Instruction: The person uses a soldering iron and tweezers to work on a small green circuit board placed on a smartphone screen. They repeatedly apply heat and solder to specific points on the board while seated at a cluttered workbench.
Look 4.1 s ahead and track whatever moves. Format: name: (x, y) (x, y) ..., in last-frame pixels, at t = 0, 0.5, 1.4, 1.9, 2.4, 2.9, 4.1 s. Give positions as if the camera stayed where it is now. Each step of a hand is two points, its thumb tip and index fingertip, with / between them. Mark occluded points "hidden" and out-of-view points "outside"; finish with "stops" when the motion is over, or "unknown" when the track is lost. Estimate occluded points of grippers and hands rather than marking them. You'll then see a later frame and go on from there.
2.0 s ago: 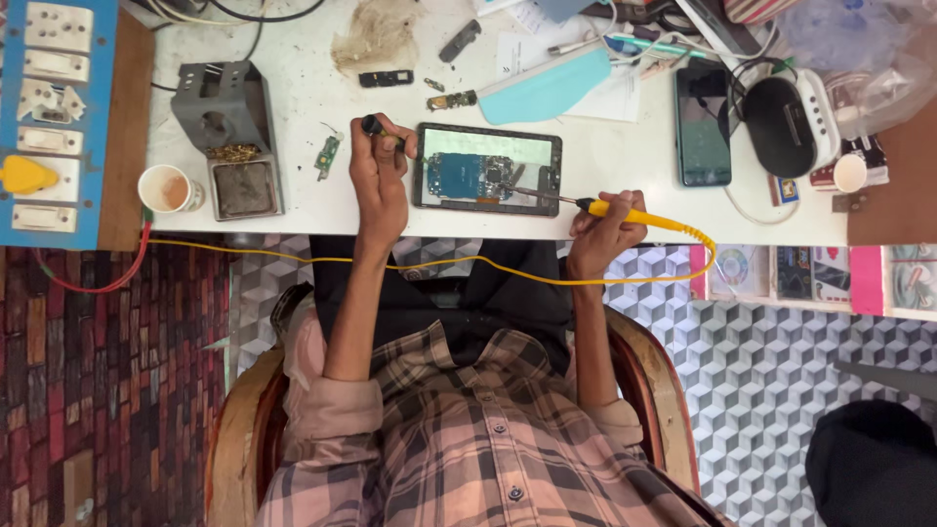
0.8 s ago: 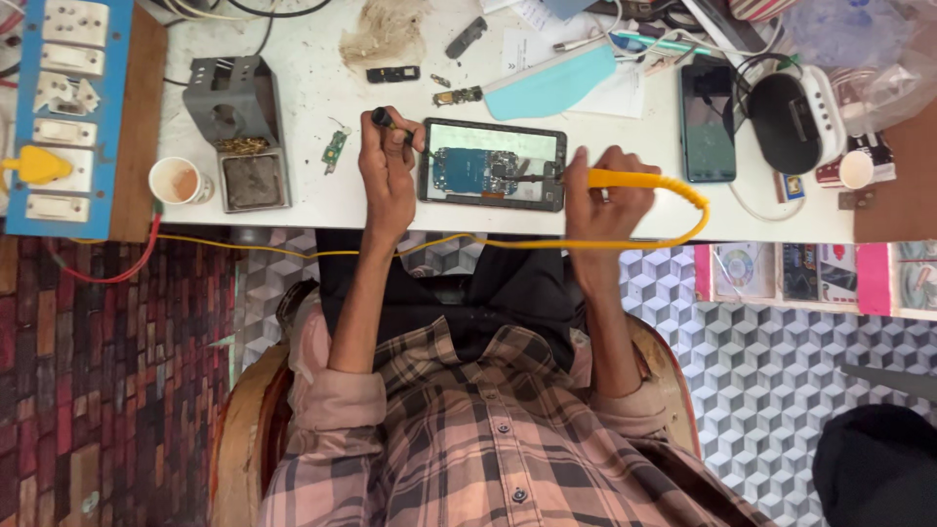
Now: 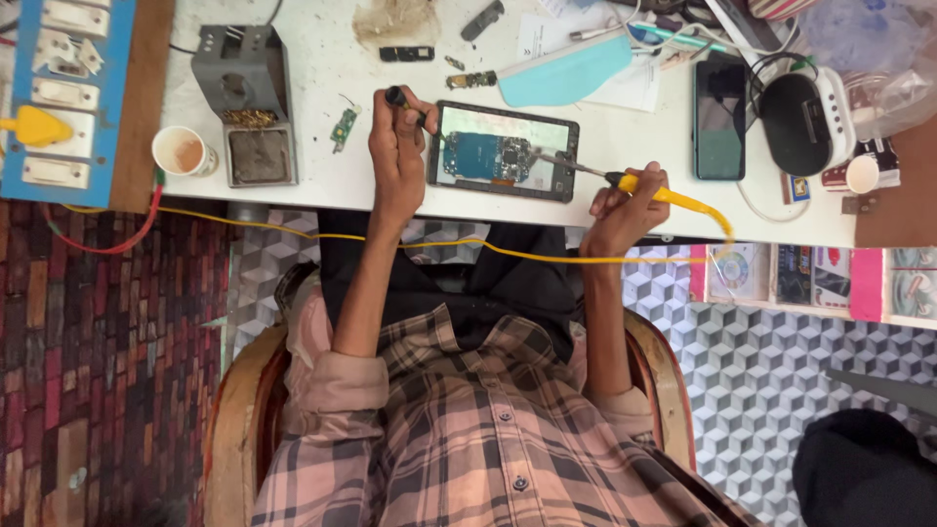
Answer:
yellow soldering iron: (627, 183) (619, 193) (619, 176) (609, 169) (610, 175) (607, 175) (618, 192)
right hand: (661, 164)/(633, 179) (651, 174)/(627, 190) (634, 150)/(628, 179) (616, 136)/(614, 177) (611, 149)/(615, 197) (588, 153)/(598, 171) (638, 171)/(621, 189)

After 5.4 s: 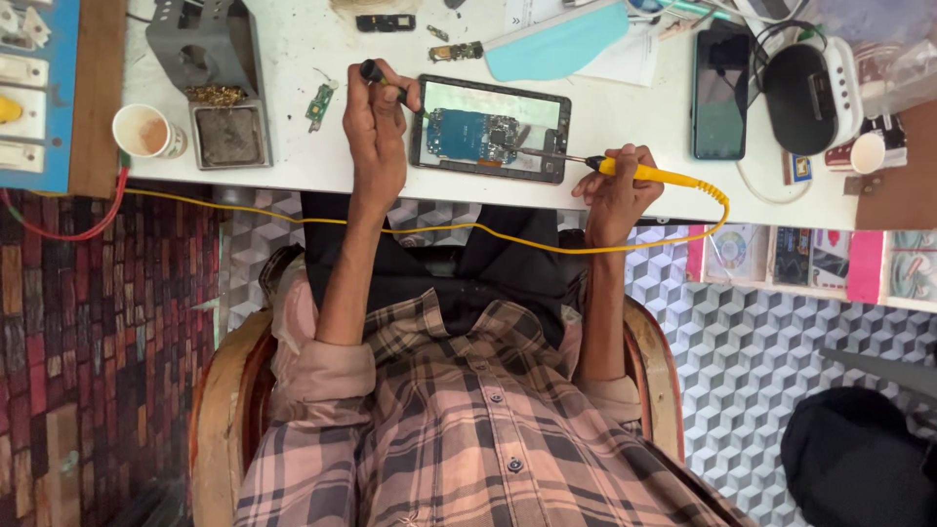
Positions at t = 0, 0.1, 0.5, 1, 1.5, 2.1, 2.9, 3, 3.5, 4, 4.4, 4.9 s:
yellow soldering iron: (612, 167) (609, 166) (609, 167) (612, 155) (609, 161) (596, 183) (578, 159) (584, 156) (579, 135) (589, 137) (583, 114) (583, 142)
right hand: (633, 145)/(612, 162) (630, 146)/(611, 162) (630, 144)/(610, 162) (629, 132)/(608, 147) (630, 139)/(610, 156) (612, 158)/(599, 177) (564, 132)/(577, 163) (561, 130)/(578, 155) (568, 108)/(579, 144) (551, 127)/(567, 137) (566, 114)/(579, 109) (564, 138)/(566, 134)

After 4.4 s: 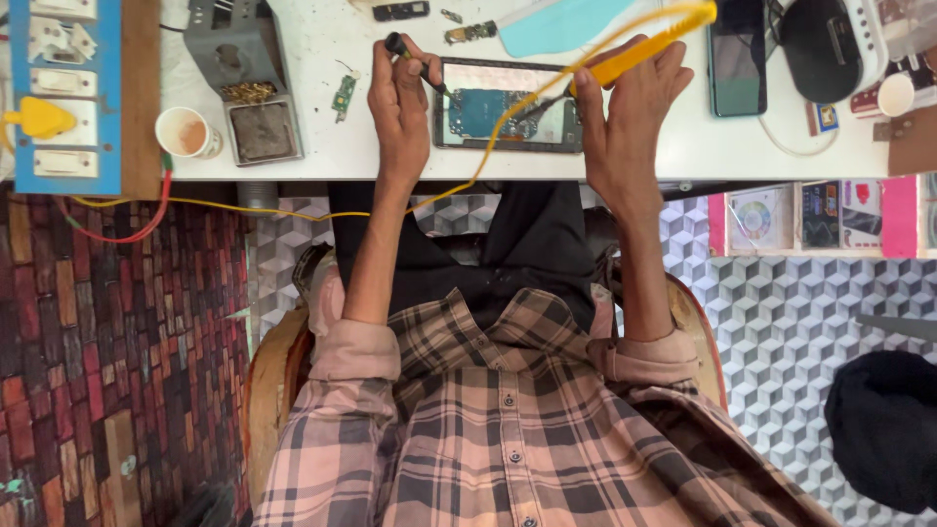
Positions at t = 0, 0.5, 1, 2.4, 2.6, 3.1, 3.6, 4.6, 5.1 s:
yellow soldering iron: (600, 73) (603, 100) (604, 103) (656, 89) (652, 106) (641, 119) (643, 117) (643, 125) (626, 123)
right hand: (583, 74)/(596, 70) (583, 98)/(584, 95) (584, 101)/(588, 99) (697, 92)/(661, 83) (688, 96)/(655, 103) (674, 103)/(646, 114) (675, 107)/(647, 114) (668, 111)/(649, 120) (654, 106)/(636, 118)

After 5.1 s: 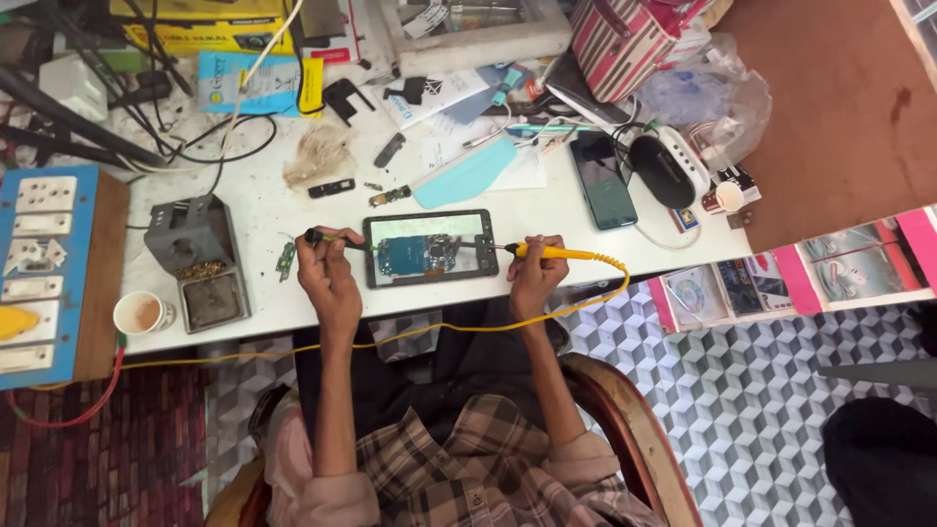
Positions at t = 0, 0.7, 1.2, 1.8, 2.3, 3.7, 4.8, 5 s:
right hand: (541, 235)/(531, 245) (557, 240)/(544, 252) (546, 239)/(533, 248) (546, 238)/(532, 248) (548, 239)/(534, 249) (559, 242)/(543, 252) (541, 244)/(528, 257) (515, 215)/(517, 235)

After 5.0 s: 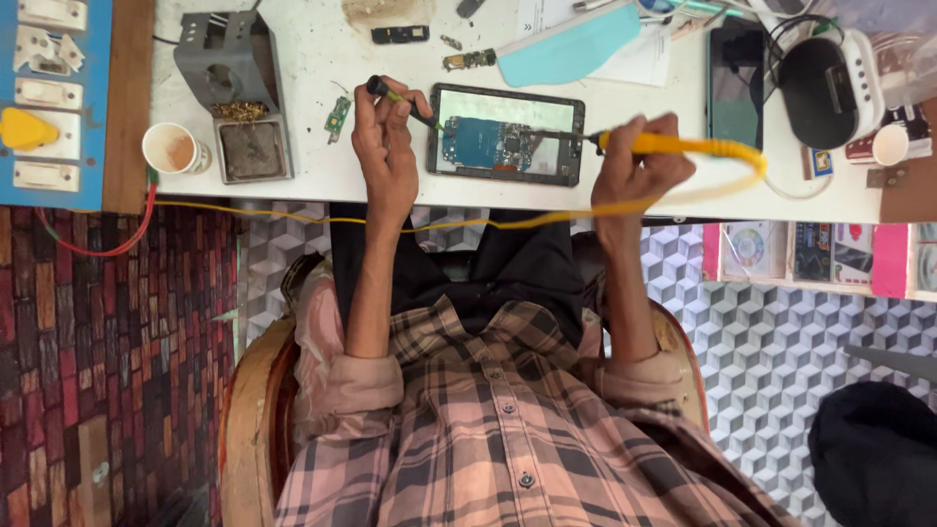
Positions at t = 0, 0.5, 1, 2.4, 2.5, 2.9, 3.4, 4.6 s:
yellow soldering iron: (621, 142) (609, 134) (643, 152) (630, 158) (626, 160) (619, 161) (636, 155) (614, 130)
right hand: (634, 114)/(626, 142) (599, 107)/(602, 139) (682, 135)/(655, 147) (663, 140)/(636, 153) (658, 139)/(632, 156) (652, 140)/(627, 158) (666, 140)/(641, 153) (594, 98)/(608, 132)

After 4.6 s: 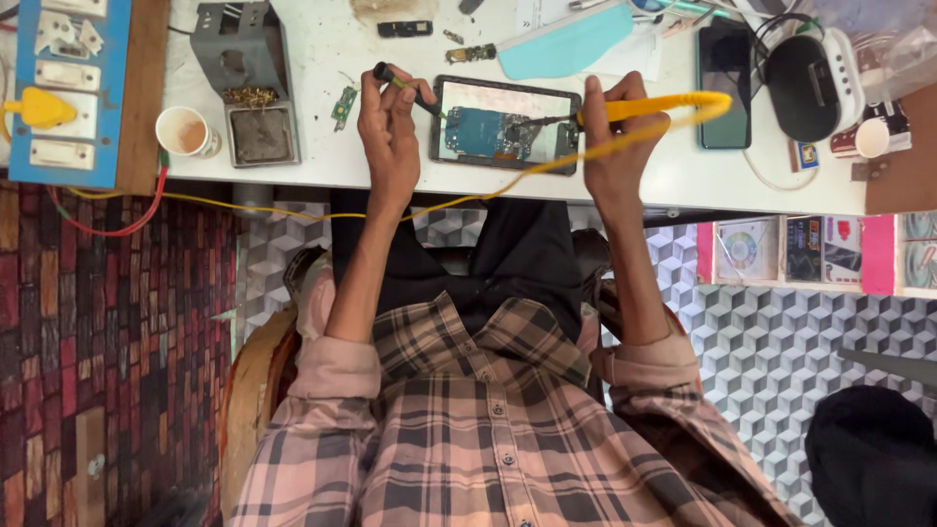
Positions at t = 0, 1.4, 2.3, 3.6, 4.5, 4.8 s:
yellow soldering iron: (609, 111) (638, 133) (653, 126) (637, 138) (621, 149) (618, 128)
right hand: (589, 79)/(603, 114) (666, 120)/(646, 134) (680, 126)/(652, 119) (670, 128)/(644, 137) (648, 136)/(627, 148) (640, 108)/(625, 130)

